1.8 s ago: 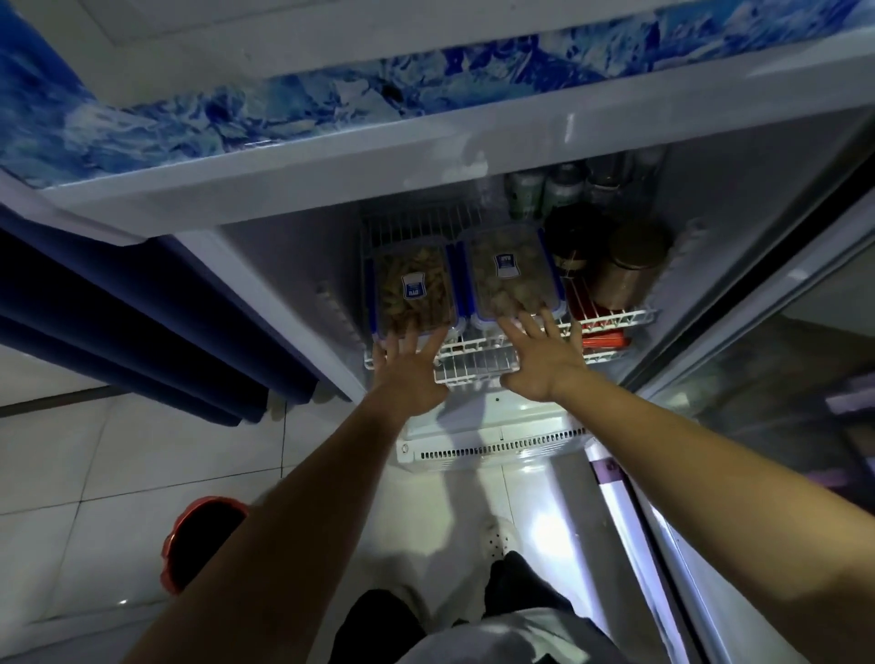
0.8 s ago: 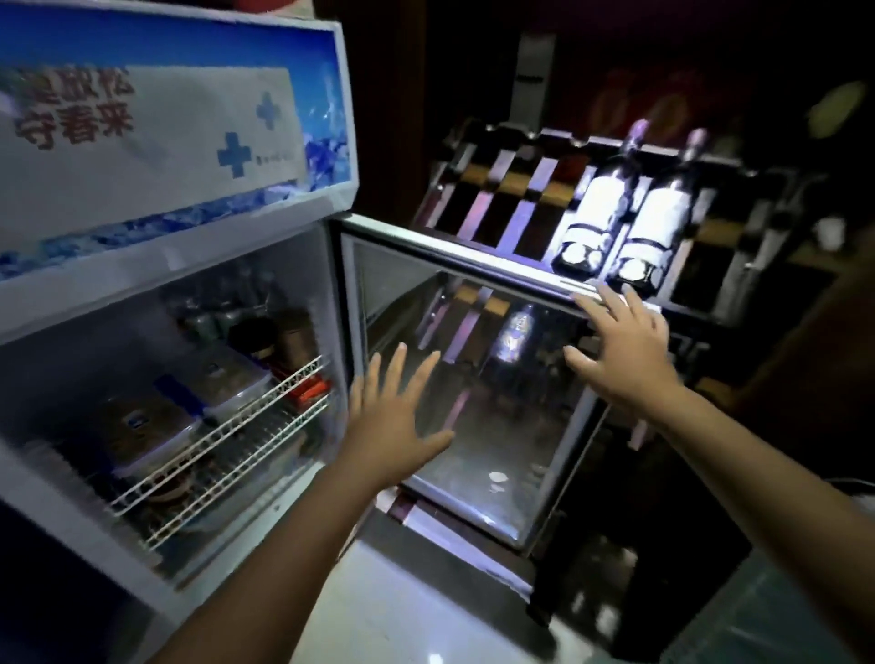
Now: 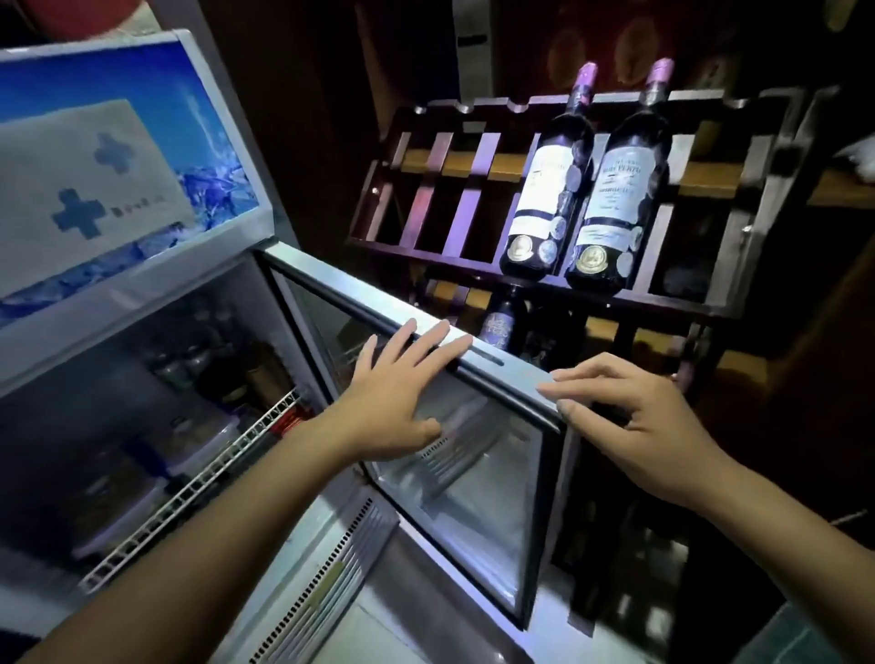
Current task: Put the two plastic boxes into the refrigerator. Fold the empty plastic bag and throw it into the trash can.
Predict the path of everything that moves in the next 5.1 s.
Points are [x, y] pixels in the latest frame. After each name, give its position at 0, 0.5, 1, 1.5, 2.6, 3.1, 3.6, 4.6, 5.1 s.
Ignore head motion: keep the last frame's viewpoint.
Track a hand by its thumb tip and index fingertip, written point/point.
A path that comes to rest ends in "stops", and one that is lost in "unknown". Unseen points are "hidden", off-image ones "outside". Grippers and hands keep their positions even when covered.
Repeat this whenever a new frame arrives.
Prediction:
glass refrigerator door: [437, 438] [353, 489] [247, 493] [201, 476] [87, 460] [87, 460] hidden hidden hidden
left hand: [429, 422]/[468, 338] [256, 487]/[304, 435] [55, 566]/[40, 501] outside outside outside unknown
right hand: [557, 409]/[537, 392] [366, 485]/[320, 401] [175, 495]/[95, 444] [77, 502]/[9, 428] [27, 633]/[20, 589] outside unknown

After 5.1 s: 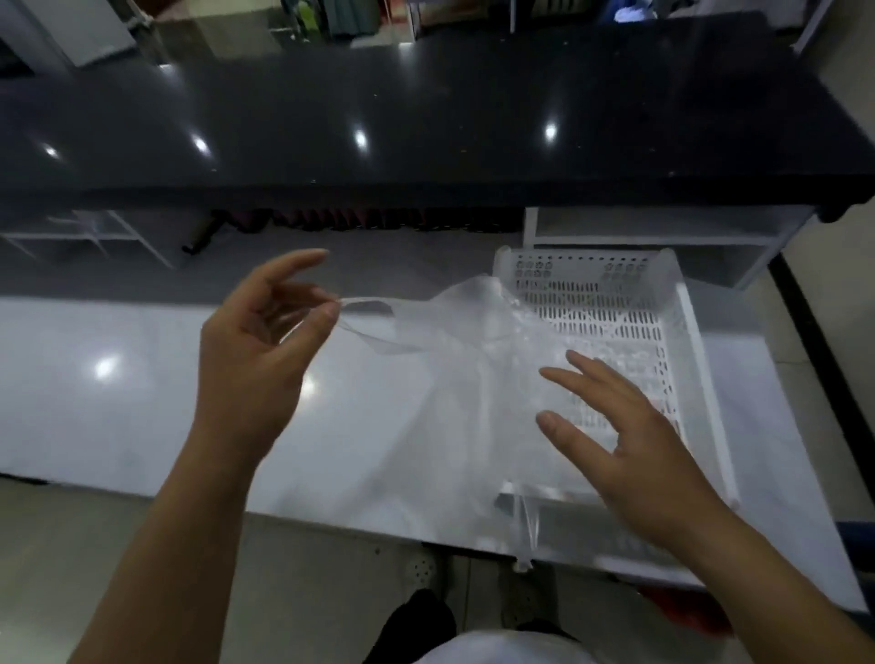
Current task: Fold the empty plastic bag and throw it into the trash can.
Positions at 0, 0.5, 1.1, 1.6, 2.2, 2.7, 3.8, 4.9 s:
clear plastic bag: [458, 404] [348, 391] [396, 411] [398, 404] [386, 393] [386, 393] hidden hidden
clear plastic bag: [608, 383] [608, 383] [608, 383] [608, 383] [608, 383] [590, 414] [370, 395] [375, 393]
left hand: [338, 312]/[328, 261] [213, 435]/[207, 403] [360, 369]/[355, 332] [359, 393]/[345, 357] [454, 399]/[477, 372] [542, 356]/[575, 328] [366, 340]/[361, 301] [350, 367]/[331, 326]
right hand: [548, 422]/[538, 365] [345, 362]/[376, 322] [368, 373]/[396, 337] [375, 375]/[404, 341] [513, 444]/[550, 399] [592, 501]/[624, 470] [398, 365]/[407, 366] [376, 372]/[405, 339]

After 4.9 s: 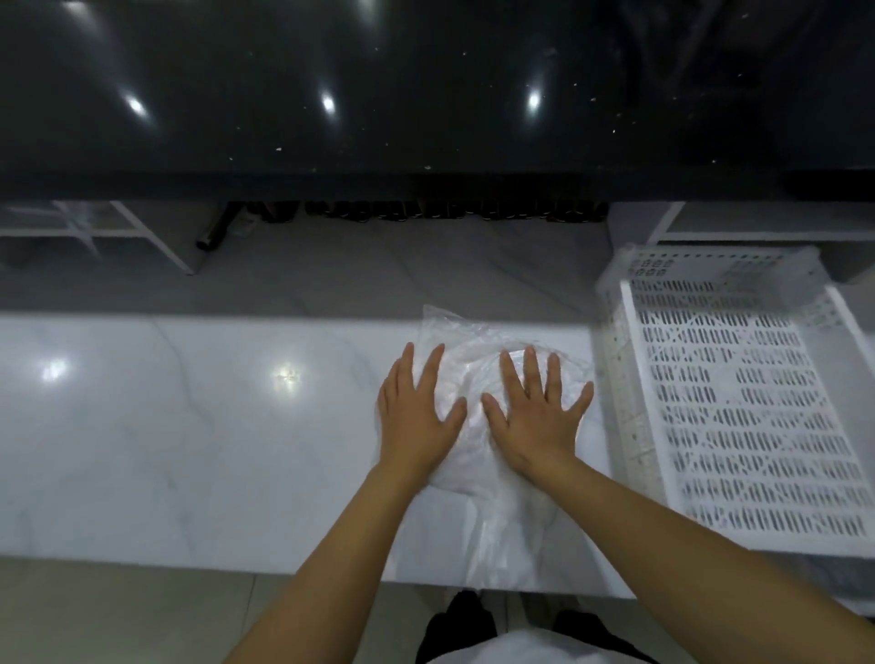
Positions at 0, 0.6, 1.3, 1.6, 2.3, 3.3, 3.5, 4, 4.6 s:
clear plastic bag: [481, 418] [446, 425] [449, 417] [464, 473] [463, 480] [470, 483] [467, 483] [457, 451] [466, 455]
left hand: [462, 393]/[429, 344] [391, 442]/[364, 394] [398, 439]/[414, 382] [469, 539]/[470, 467] [454, 459]/[419, 419] [458, 469]/[448, 405] [448, 476]/[456, 437] [421, 478]/[441, 439] [471, 444]/[459, 401]
right hand: [486, 395]/[510, 354] [452, 486]/[438, 430] [454, 415]/[456, 369] [536, 381]/[509, 378] [482, 447]/[479, 396] [493, 443]/[474, 384] [511, 440]/[497, 437] [548, 454]/[505, 412] [483, 452]/[483, 404]

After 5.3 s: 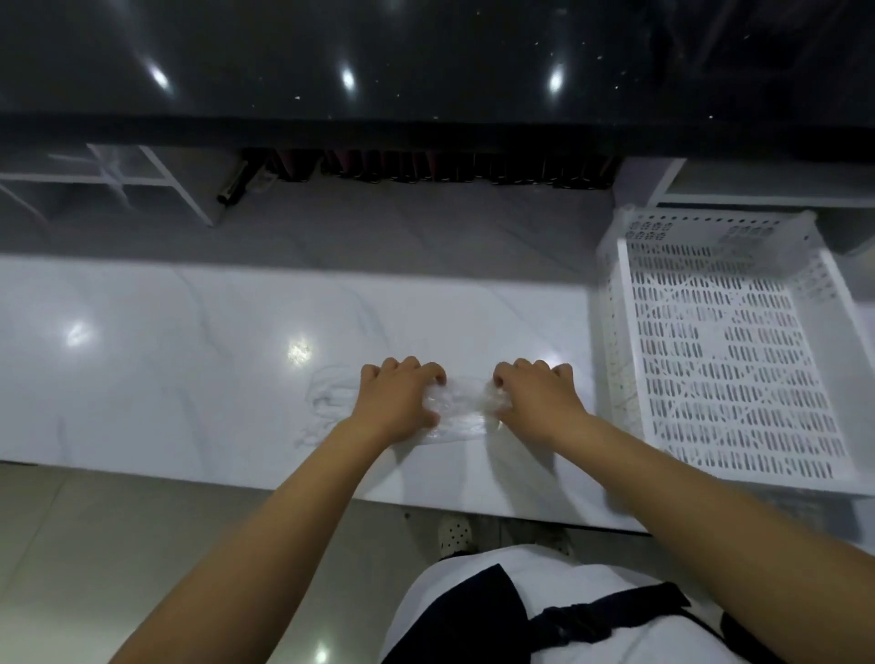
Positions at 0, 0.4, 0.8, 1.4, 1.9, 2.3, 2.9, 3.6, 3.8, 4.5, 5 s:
clear plastic bag: [458, 408] [460, 404] [443, 393] [437, 422] [419, 428] [421, 431] [445, 420] [428, 421] [430, 413] [483, 460] [487, 478]
left hand: [438, 411]/[442, 376] [418, 391]/[428, 385] [392, 398]/[419, 355] [431, 460]/[436, 397] [437, 462]/[433, 484] [404, 451]/[385, 432] [443, 433]/[420, 392] [418, 424]/[359, 393] [411, 413]/[371, 376] [469, 459]/[476, 444] [469, 463]/[473, 430]
right hand: [504, 405]/[498, 387] [527, 389]/[512, 388] [535, 409]/[512, 395] [497, 424]/[483, 420] [420, 398]/[413, 396] [433, 379]/[436, 381] [455, 417]/[440, 377] [450, 457]/[438, 401] [445, 461]/[434, 403] [492, 468]/[495, 434] [479, 484]/[492, 447]

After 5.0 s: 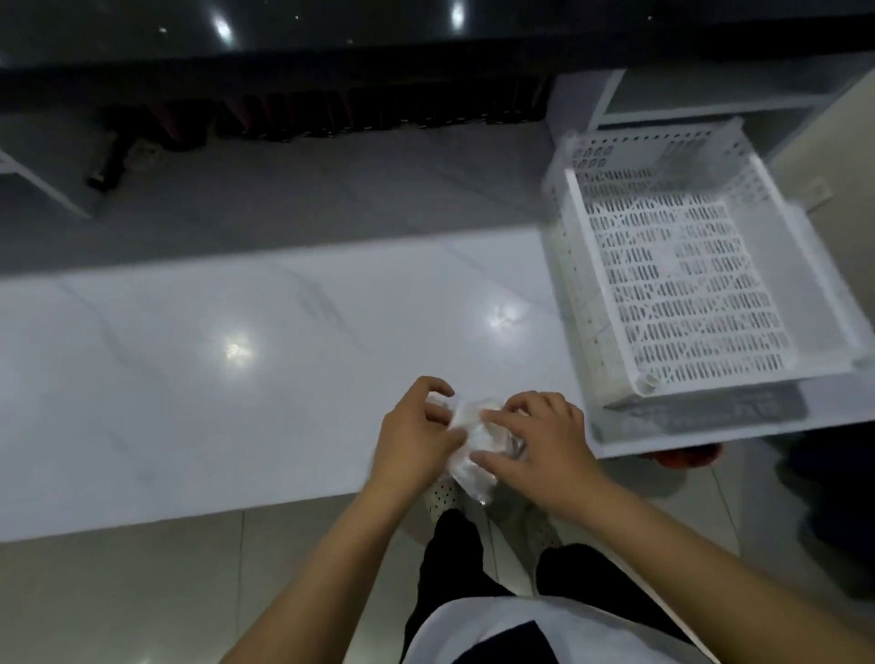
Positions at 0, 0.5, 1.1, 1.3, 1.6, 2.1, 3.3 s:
clear plastic bag: [479, 441] [687, 549] outside outside outside outside [707, 416]
left hand: [457, 430]/[455, 396] [681, 535]/[683, 519] outside outside outside outside [726, 445]/[708, 427]
right hand: [474, 448]/[476, 408] [671, 593]/[664, 523] outside outside outside outside [772, 442]/[767, 434]

